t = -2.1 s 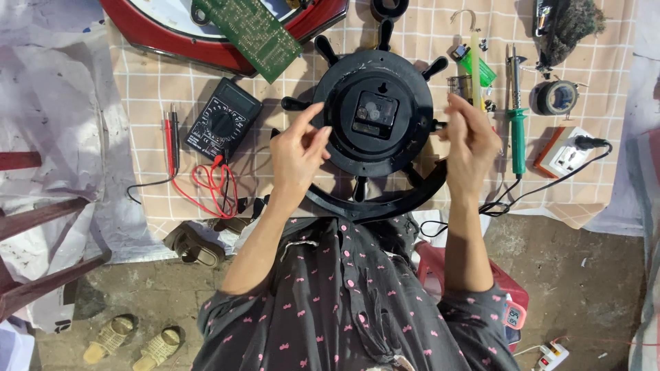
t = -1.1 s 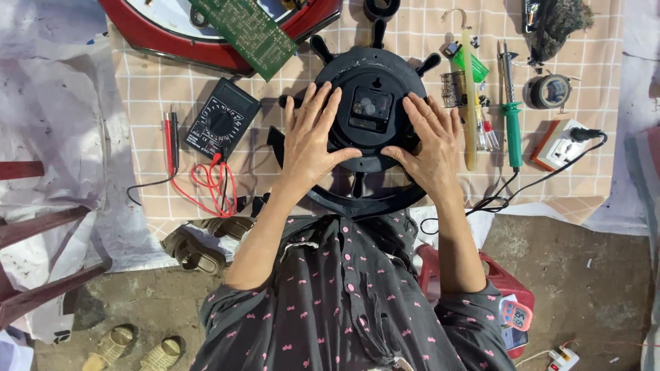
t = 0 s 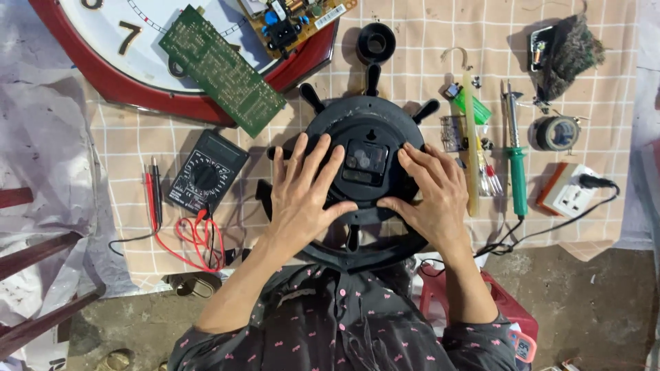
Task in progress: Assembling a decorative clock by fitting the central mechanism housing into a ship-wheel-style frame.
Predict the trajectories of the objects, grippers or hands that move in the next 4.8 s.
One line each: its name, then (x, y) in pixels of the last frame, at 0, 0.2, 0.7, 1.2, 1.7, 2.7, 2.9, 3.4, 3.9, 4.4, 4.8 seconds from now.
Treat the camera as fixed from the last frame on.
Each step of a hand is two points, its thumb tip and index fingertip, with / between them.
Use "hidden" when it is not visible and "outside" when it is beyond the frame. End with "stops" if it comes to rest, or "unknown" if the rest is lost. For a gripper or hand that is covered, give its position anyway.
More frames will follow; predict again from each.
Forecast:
tiny metal screw: hidden hidden hidden hidden hidden hidden hidden (465, 165) (454, 187) (435, 198) (433, 205)
left hand: (360, 206)/(343, 149) (360, 204)/(343, 148) (361, 208)/(344, 152) (359, 208)/(344, 153) (389, 210)/(394, 163) (288, 217)/(275, 196) (286, 217)/(274, 196) (301, 220)/(291, 200) (339, 224)/(340, 209) (352, 213)/(358, 202) (351, 210)/(364, 191)
right hand: (375, 203)/(399, 150) (375, 200)/(398, 150) (385, 202)/(413, 159) (487, 206)/(497, 193) (485, 211)/(490, 199) (494, 79)/(485, 74) (489, 72)/(485, 76) (478, 153)/(473, 156) (468, 186)/(465, 180) (435, 198)/(443, 200) (438, 206)/(444, 203)

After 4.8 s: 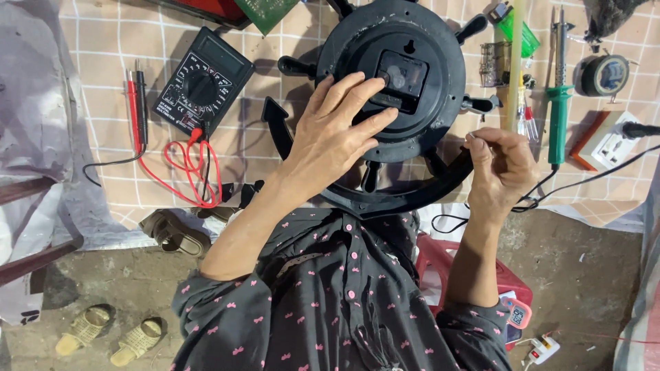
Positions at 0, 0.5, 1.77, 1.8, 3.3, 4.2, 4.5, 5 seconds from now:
left hand: (371, 141)/(392, 111) (372, 128)/(389, 110) (353, 118)/(394, 105) (352, 119)/(394, 105) (363, 156)/(338, 83) (365, 157)/(366, 119) (350, 149)/(361, 152) (349, 152)/(352, 158)
right hand: (475, 136)/(480, 135) (483, 125)/(480, 127) (483, 125)/(483, 126) (484, 125)/(483, 126) (470, 124)/(468, 127) (487, 132)/(479, 138) (439, 144)/(438, 144) (383, 147)/(379, 152)

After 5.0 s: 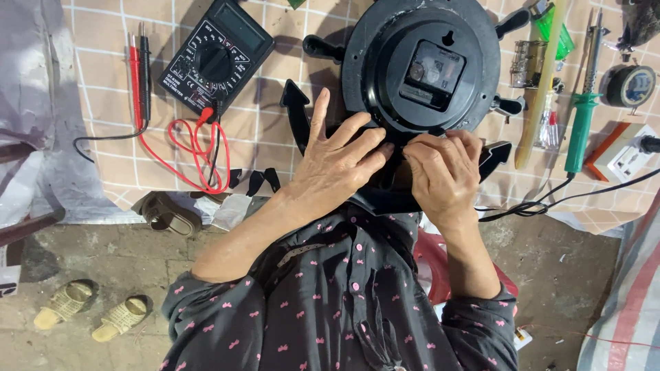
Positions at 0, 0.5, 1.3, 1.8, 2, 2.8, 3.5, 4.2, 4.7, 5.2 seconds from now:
tiny metal screw: hidden hidden hidden (518, 113) (502, 102) (492, 92) (493, 89) hidden hidden hidden
left hand: (374, 144)/(378, 152) (376, 146)/(379, 151) (379, 147)/(384, 147) (378, 147)/(391, 143) stops
right hand: (413, 143)/(408, 148) (414, 141)/(403, 149) (411, 143)/(409, 150) (524, 115)/(541, 120) (512, 107)/(510, 107) (490, 90)/(496, 95) (498, 86)/(501, 85) (485, 91)/(499, 93) (617, 79)/(616, 74) (574, 62)/(569, 66)

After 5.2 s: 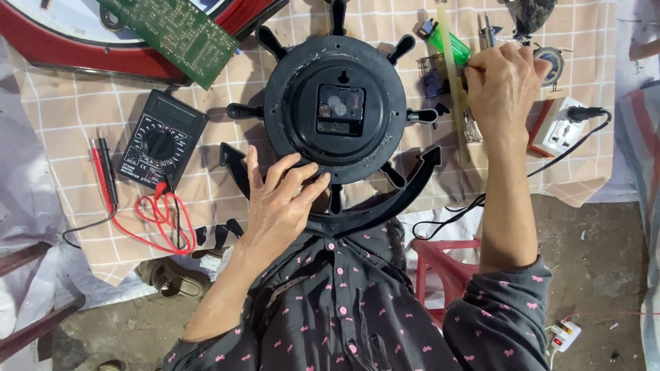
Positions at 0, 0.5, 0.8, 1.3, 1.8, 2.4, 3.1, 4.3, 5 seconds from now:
yellowish hot glue stick: (455, 89) (455, 89) (455, 89) (455, 89) (466, 82) (502, 76) (492, 75) stops
green plastic lighter: (448, 43) (448, 43) (448, 43) (448, 43) (453, 39) (497, 18) (491, 32) stops
green-handled soldering iron: (489, 36) (489, 36) (489, 36) (489, 36) (489, 36) (489, 36) (489, 36) (489, 36) (510, 86)
wire soldering iron stand: (433, 75) (433, 75) (433, 75) (433, 75) (438, 74) (472, 57) (460, 49) stops
clear-handled tester screwdrivers: (471, 124) (471, 124) (471, 124) (471, 124) (471, 124) (471, 124) (471, 124) (471, 124) (486, 79)
right hand: (474, 64)/(472, 68) (513, 60)/(503, 54) (516, 56)/(505, 58) (445, 65)/(463, 32) (458, 53)/(462, 44) (498, 41)/(505, 39) (438, 125)/(441, 106) (513, 110)/(514, 99) (491, 108)/(507, 114)

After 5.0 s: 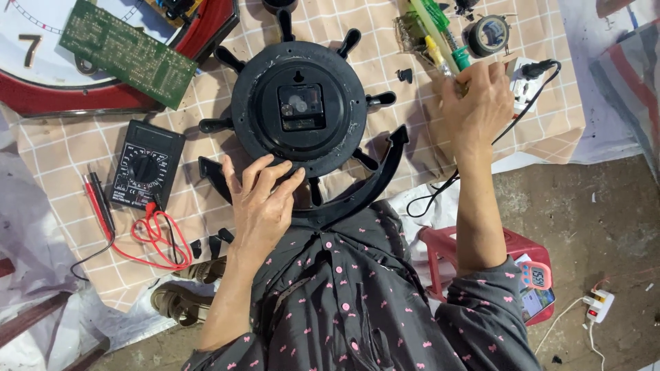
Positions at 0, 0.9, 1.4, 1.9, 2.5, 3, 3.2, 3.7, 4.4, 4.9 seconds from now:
round black clock mechanism housing: (299, 108) (299, 108) (299, 108) (297, 109) (297, 109) (289, 113) (287, 114) (285, 119) (279, 120) (278, 119)
left hand: (286, 181)/(304, 173) (234, 144)/(229, 123) (230, 132)/(231, 107) (233, 134)/(237, 112) (234, 136)/(237, 110) (236, 156)/(221, 128) (270, 211)/(255, 176) (258, 224)/(250, 188) (275, 222)/(262, 182) (269, 225)/(248, 180)
right hand: (450, 83)/(464, 84) (377, 117)/(373, 105) (372, 116)/(363, 101) (370, 112)/(365, 97) (370, 122)/(363, 101) (354, 116)/(364, 83) (310, 148)/(301, 60) (303, 157)/(279, 75) (319, 75)/(318, 22) (335, 64)/(316, 35)

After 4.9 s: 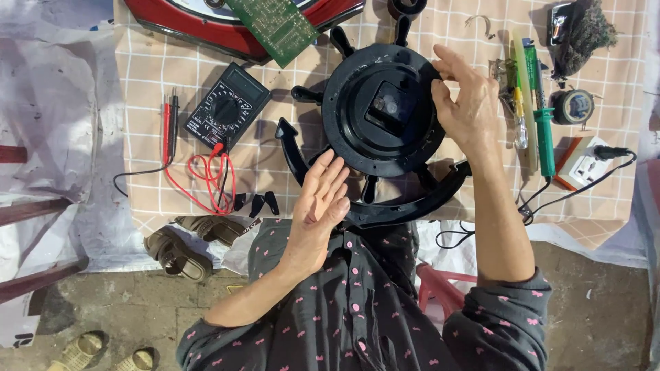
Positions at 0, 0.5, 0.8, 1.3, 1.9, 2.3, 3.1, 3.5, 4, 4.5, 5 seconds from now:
round black clock mechanism housing: (386, 108) (387, 108) (389, 108) (389, 109) (399, 99) (391, 104) (395, 110) (392, 111) (390, 111) stops
left hand: (345, 200)/(329, 153) (346, 202)/(331, 155) (342, 200)/(326, 155) (332, 176)/(312, 132) (354, 61)/(333, 26) (408, 18)/(401, 9) unknown
right hand: (441, 80)/(438, 48) (441, 74)/(438, 46) (440, 73)/(447, 50) (444, 105)/(450, 69) (434, 153)/(452, 117) (397, 195)/(405, 165) (400, 196)/(400, 183) (397, 196)/(400, 181) (399, 191)/(401, 173) (396, 188)/(401, 171) (394, 188)/(400, 173)

